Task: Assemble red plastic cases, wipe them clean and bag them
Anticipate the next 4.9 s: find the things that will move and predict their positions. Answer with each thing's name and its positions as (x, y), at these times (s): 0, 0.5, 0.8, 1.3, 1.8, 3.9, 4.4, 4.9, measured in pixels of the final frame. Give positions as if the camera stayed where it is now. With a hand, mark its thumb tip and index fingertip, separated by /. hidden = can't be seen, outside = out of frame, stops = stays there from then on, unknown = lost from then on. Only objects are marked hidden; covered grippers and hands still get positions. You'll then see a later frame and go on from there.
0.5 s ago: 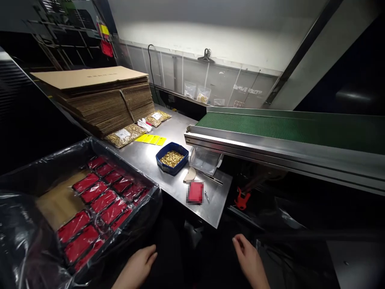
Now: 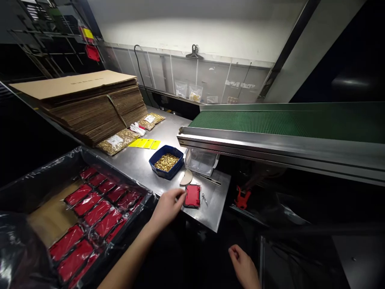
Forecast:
small clear plastic bag: hidden hidden (207, 159) (206, 157) (220, 178) outside outside outside
right hand: (230, 250)/(230, 258) (238, 239)/(235, 245) (241, 239)/(238, 244) (243, 238)/(241, 244) (222, 179)/(221, 178) unknown

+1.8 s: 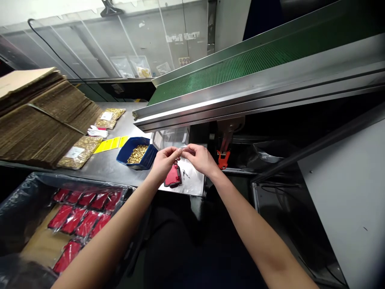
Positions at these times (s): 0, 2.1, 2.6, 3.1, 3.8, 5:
red plastic case: (173, 176) (173, 176) (173, 176) (173, 176) (173, 176) (183, 254)
small clear plastic bag: (180, 153) (214, 252) (218, 264) (221, 261) (199, 244) (178, 234)
left hand: (183, 149)/(181, 155) (204, 242)/(210, 257) (201, 232)/(202, 243) (215, 270)/(212, 264) (191, 258)/(193, 264) (165, 245)/(166, 260)

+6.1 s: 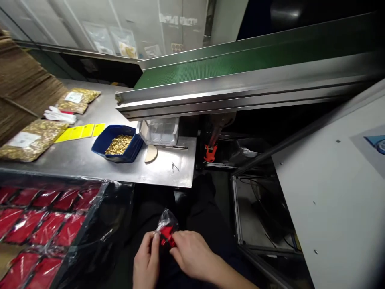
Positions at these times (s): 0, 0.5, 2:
red plastic case: (167, 236) (174, 227) (153, 282)
small clear plastic bag: (166, 225) (173, 217) (156, 276)
left hand: (160, 236)/(161, 242) (176, 233)/(176, 239) outside/(170, 268)
right hand: (171, 252)/(172, 246) (175, 236)/(174, 234) outside/(143, 275)

